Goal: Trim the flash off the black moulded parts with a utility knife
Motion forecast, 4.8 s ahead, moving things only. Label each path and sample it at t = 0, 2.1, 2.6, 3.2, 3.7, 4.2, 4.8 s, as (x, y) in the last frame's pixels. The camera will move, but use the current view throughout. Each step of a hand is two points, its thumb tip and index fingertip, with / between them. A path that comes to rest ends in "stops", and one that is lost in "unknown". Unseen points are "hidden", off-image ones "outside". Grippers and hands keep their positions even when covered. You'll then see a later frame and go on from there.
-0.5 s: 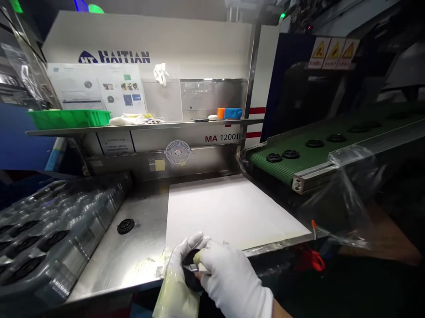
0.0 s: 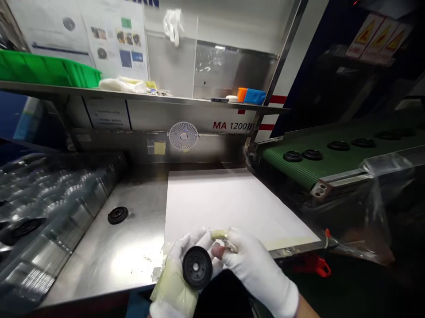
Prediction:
utility knife: (228, 245) hidden (203, 228) (198, 229) (164, 231) (174, 239) (208, 229)
black moulded disc: (197, 267) hidden (112, 218) stops
black moulded disc: (293, 156) hidden (180, 236) (189, 236) (169, 240) (175, 235) (188, 223)

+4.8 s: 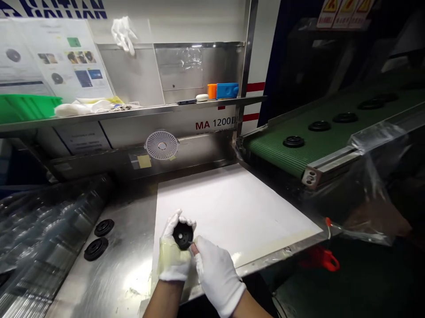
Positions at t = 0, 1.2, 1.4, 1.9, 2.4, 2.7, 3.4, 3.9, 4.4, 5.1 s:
utility knife: (192, 245) (178, 247) (178, 249) (183, 244) (182, 248) (183, 247) (184, 249) (188, 249) (187, 253) (187, 253)
black moulded disc: (183, 235) (169, 238) (169, 238) (172, 239) (170, 243) (169, 241) (170, 245) (173, 247) (174, 243) (176, 235)
left hand: (183, 217)/(179, 209) (167, 218)/(167, 217) (167, 222)/(170, 213) (166, 221)/(166, 215) (169, 229)/(168, 219) (166, 226)/(167, 219) (168, 225)/(168, 220) (170, 229)/(172, 225) (170, 230)/(175, 221) (169, 222)/(173, 217)
right hand: (196, 244)/(196, 252) (183, 251)/(179, 255) (184, 250)/(180, 255) (187, 248)/(185, 256) (188, 253)/(184, 260) (187, 252)/(185, 261) (190, 255)/(186, 261) (194, 254)/(189, 257) (191, 256)/(188, 263) (191, 254)/(191, 265)

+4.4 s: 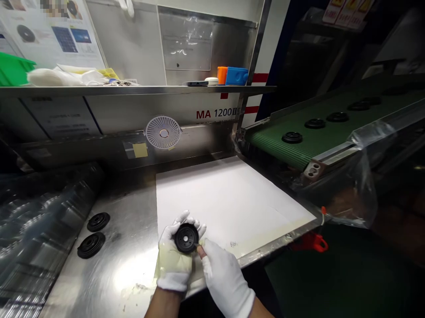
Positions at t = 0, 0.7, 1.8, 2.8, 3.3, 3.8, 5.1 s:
utility knife: (199, 246) (199, 247) (266, 239) (246, 206) (308, 137) (219, 204) (191, 245)
black moulded disc: (186, 238) (187, 231) (208, 247) (166, 259) hidden hidden (93, 244)
black moulded disc: (292, 137) (292, 137) (292, 137) (292, 137) (290, 135) (215, 224) (183, 233)
left hand: (181, 224)/(185, 214) (181, 216)/(184, 211) (198, 214)/(208, 212) (167, 236)/(167, 232) unknown
right hand: (204, 249)/(200, 256) (204, 248)/(203, 258) (268, 241)/(258, 243) (249, 212)/(235, 201) (283, 141)/(286, 132) (216, 213)/(216, 213) (197, 240)/(199, 250)

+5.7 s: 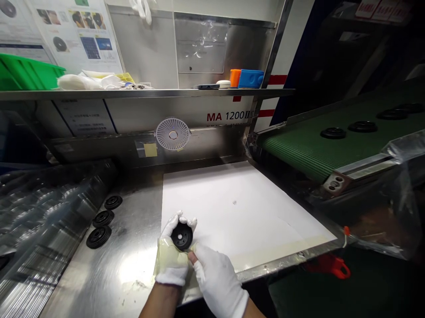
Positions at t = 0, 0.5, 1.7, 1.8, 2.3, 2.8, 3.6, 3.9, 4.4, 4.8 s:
utility knife: (189, 252) (191, 244) (189, 249) (190, 250) (195, 238) (189, 244) (191, 247) (191, 247) (191, 248) (197, 242)
left hand: (180, 219)/(179, 214) (180, 219)/(181, 210) (180, 216)/(178, 207) (180, 218)/(181, 207) (183, 220)/(183, 211) (187, 227)/(179, 211) (179, 219)/(180, 212) (180, 218)/(179, 210) stops

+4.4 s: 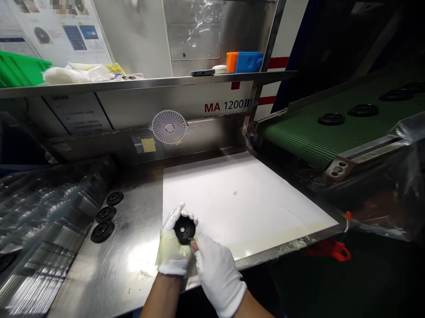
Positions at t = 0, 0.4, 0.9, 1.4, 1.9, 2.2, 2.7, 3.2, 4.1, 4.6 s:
utility knife: (193, 239) (198, 234) (199, 234) (198, 234) (202, 230) (239, 223) (250, 233) (265, 245) (239, 244) (232, 245)
black moulded disc: (185, 230) (186, 231) (187, 231) (185, 233) (182, 231) (184, 229) (196, 235) (195, 242) (185, 265) (184, 272)
left hand: (183, 209)/(182, 204) (183, 212)/(186, 206) (184, 213)/(186, 206) (181, 215)/(184, 207) (179, 213)/(179, 205) (175, 210)/(181, 203) (181, 207)/(192, 203) (187, 229)/(190, 216) (182, 233)/(200, 242) (184, 234)/(201, 273)
right hand: (199, 245)/(194, 250) (204, 241)/(198, 243) (204, 241)/(199, 244) (203, 242)/(199, 244) (207, 230)/(206, 246) (234, 242)/(237, 219) unknown

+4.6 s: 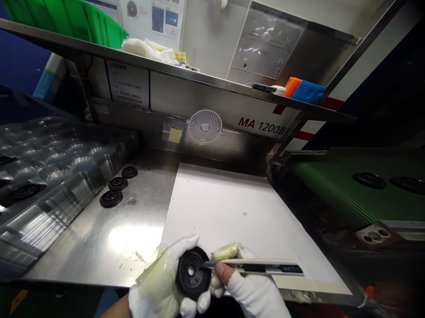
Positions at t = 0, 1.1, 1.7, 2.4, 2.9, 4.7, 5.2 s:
utility knife: (254, 267) (255, 276) (267, 271) (265, 290) (265, 282) outside (373, 165)
black moulded disc: (194, 272) (196, 283) (198, 261) (207, 280) (210, 293) hidden hidden
left hand: (199, 233)/(214, 281) (201, 242)/(219, 298) (214, 269)/(217, 249) (220, 284)/(226, 247) (228, 312)/(235, 261) unknown
right hand: (218, 262)/(218, 283) (216, 269)/(215, 284) (238, 258)/(237, 259) (229, 277)/(226, 278) (241, 289)/(238, 298) outside/(406, 219) (365, 170)/(372, 166)

